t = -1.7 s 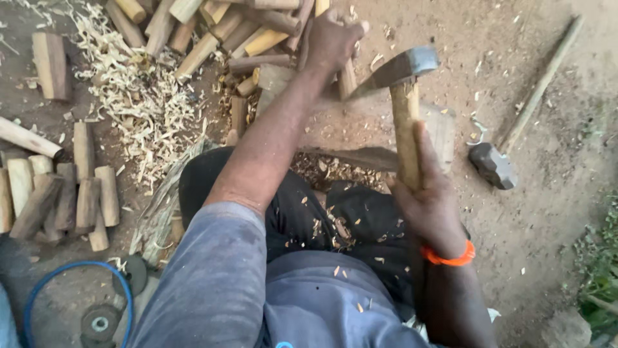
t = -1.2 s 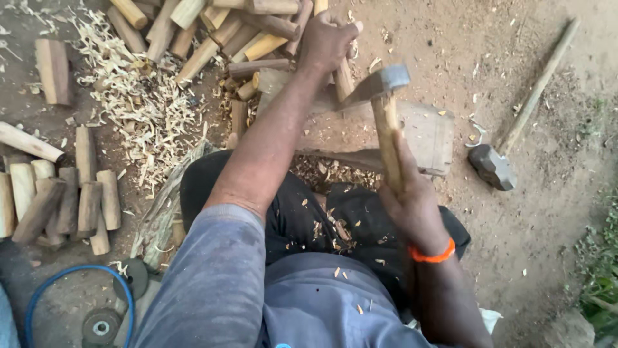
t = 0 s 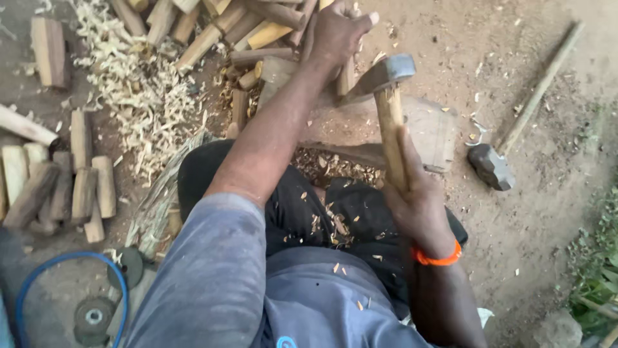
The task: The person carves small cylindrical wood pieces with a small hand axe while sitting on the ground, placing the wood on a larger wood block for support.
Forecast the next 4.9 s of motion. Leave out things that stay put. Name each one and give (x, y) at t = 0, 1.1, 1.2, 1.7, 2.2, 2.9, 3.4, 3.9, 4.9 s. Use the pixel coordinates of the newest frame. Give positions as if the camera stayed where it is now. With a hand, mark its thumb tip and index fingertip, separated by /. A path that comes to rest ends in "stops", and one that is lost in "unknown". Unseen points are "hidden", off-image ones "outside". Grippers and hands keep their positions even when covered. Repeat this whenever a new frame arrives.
hand axe with wooden handle: (390, 118) (421, 108) (548, 119) (487, 107) (391, 119) (523, 129) (500, 123) (482, 120) (390, 121)
left hand: (374, 19)/(359, 24) (370, 15)/(355, 24) (370, 11)/(355, 20) (374, 12)/(359, 26) (381, 12)/(354, 11) (359, 5)/(358, 14) (362, 0)/(359, 11) (358, 5)/(357, 8) (371, 14)/(360, 15)
right hand: (400, 182)/(422, 133) (396, 180)/(428, 125) (440, 202)/(504, 153) (432, 192)/(494, 140) (389, 187)/(410, 140) (444, 189)/(491, 165) (416, 191)/(457, 142) (422, 192)/(481, 144) (395, 192)/(414, 144)

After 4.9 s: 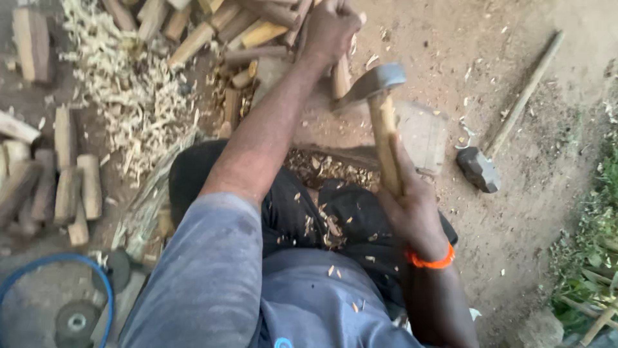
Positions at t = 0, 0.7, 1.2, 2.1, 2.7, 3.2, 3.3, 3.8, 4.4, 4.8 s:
hand axe with wooden handle: (383, 124) (523, 124) (381, 121) (462, 121) (523, 135) (498, 138) (441, 126) (446, 163) (414, 157) (415, 152)
light tan wooden cylinder: (340, 72) (338, 70) (336, 69) (340, 76) (336, 80) (336, 72) (336, 74) (314, 36) hidden hidden
left hand: (364, 19)/(353, 19) (355, 23)/(347, 24) (361, 6)/(344, 17) (360, 24)/(352, 17) (356, 27)/(348, 21) (359, 24)/(348, 17) (358, 22)/(347, 16) outside (73, 184)/(24, 152) (57, 183)/outside
right hand: (388, 194)/(406, 147) (443, 204)/(518, 158) (382, 186)/(402, 135) (418, 210)/(469, 166) (434, 204)/(517, 149) (432, 213)/(498, 169) (408, 195)/(455, 146) (415, 205)/(458, 166) (397, 186)/(412, 181) (395, 192)/(426, 162)

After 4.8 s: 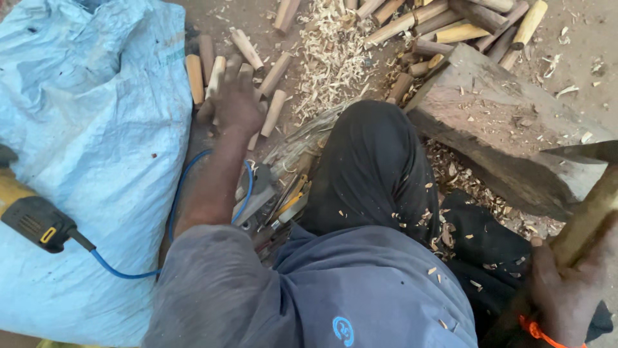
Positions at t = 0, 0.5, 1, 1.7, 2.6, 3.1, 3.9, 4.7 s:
hand axe with wooden handle: (594, 213) (612, 222) (597, 228) (602, 227) outside (592, 213) (593, 218) outside
dark brown wooden cylinder: (480, 15) (480, 15) (480, 15) outside (542, 216) (613, 79) (594, 92) (586, 107)
left hand: (264, 101)/(249, 68) (284, 38)/(266, 19) outside (557, 39)/(547, 17) (517, 198)/(542, 184) outside (617, 42)/(612, 73) (607, 87)/(591, 97)
right hand: (541, 244)/(606, 230) (542, 258)/outside (537, 261)/(616, 244) (546, 264)/outside (563, 272)/outside (534, 254)/(611, 228) (540, 260)/(616, 235) (593, 254)/outside

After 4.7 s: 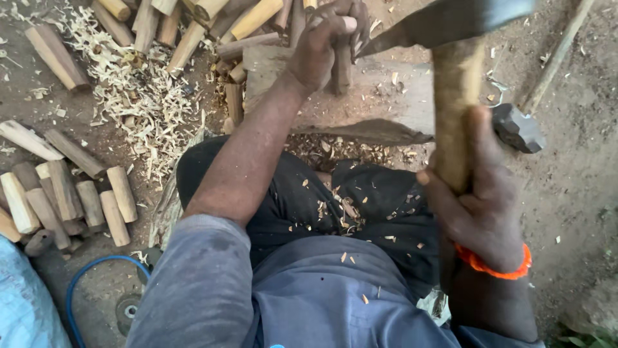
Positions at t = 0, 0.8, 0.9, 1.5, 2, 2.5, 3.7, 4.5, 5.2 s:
hand axe with wooden handle: (457, 92) (407, 101) (440, 97) (431, 103) (404, 102) (382, 112) (456, 103) (432, 103) (380, 115)
left hand: (351, 26)/(349, 39) (365, 12)/(369, 26) (363, 12)/(365, 30) (357, 6)/(358, 29) (356, 7)/(351, 31) (356, 2)/(355, 24) (343, 20)/(343, 30) (345, 9)/(351, 23) (351, 7)/(346, 36)
right hand: (421, 177)/(466, 118) (400, 177)/(426, 116) (412, 178)/(449, 119) (407, 178)/(444, 123) (400, 177)/(426, 120) (387, 175)/(407, 118) (416, 181)/(457, 123) (405, 182)/(439, 124) (392, 182)/(412, 124)

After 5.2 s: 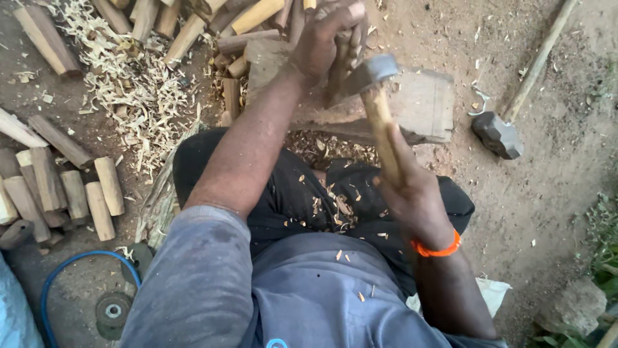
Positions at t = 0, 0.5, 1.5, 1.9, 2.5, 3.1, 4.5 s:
hand axe with wooden handle: (380, 116) (382, 120) (384, 112) (380, 114) (426, 101) (427, 115) (409, 124)
dark brown wooden cylinder: (339, 68) (332, 69) (338, 65) (344, 66) (334, 65) (333, 68) (339, 49)
left hand: (354, 9)/(348, 38) (351, 7)/(351, 33) (361, 22)/(363, 33) (364, 22)/(360, 33) (346, 9)/(351, 31) (345, 9)/(344, 46) outside/(356, 3)
right hand: (388, 183)/(411, 126) (385, 182)/(403, 127) (386, 177)/(406, 119) (386, 177)/(406, 122) (407, 182)/(440, 128) (401, 188)/(434, 132) (391, 187)/(426, 137)

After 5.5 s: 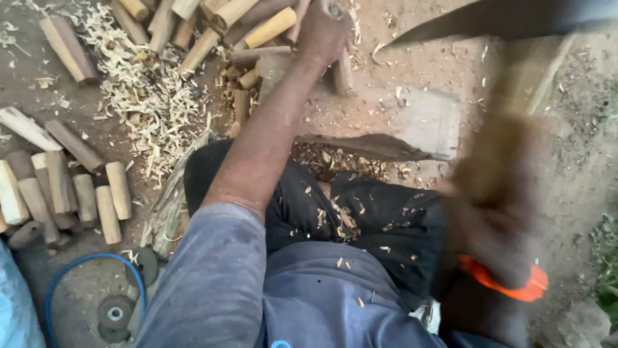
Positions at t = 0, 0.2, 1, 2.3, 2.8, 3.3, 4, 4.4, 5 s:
hand axe with wooden handle: (512, 102) (591, 133) (592, 133) (567, 113) (547, 103) (566, 112) (414, 102) (384, 104) (424, 106)
left hand: (346, 18)/(334, 8) (348, 20)/(336, 11) (348, 18)/(337, 11) (351, 11)/(342, 17) (359, 17)/(342, 11) (358, 16)/(342, 13) (350, 11)/(341, 13) (342, 12)/(329, 8) (356, 16)/(345, 17)
right hand: (422, 191)/(471, 133) (410, 189)/(439, 138) (436, 201)/(489, 142) (459, 195)/(529, 141) (440, 193)/(504, 136) (455, 195)/(536, 136) (401, 168)/(431, 110) (392, 174)/(404, 121) (417, 170)/(444, 124)

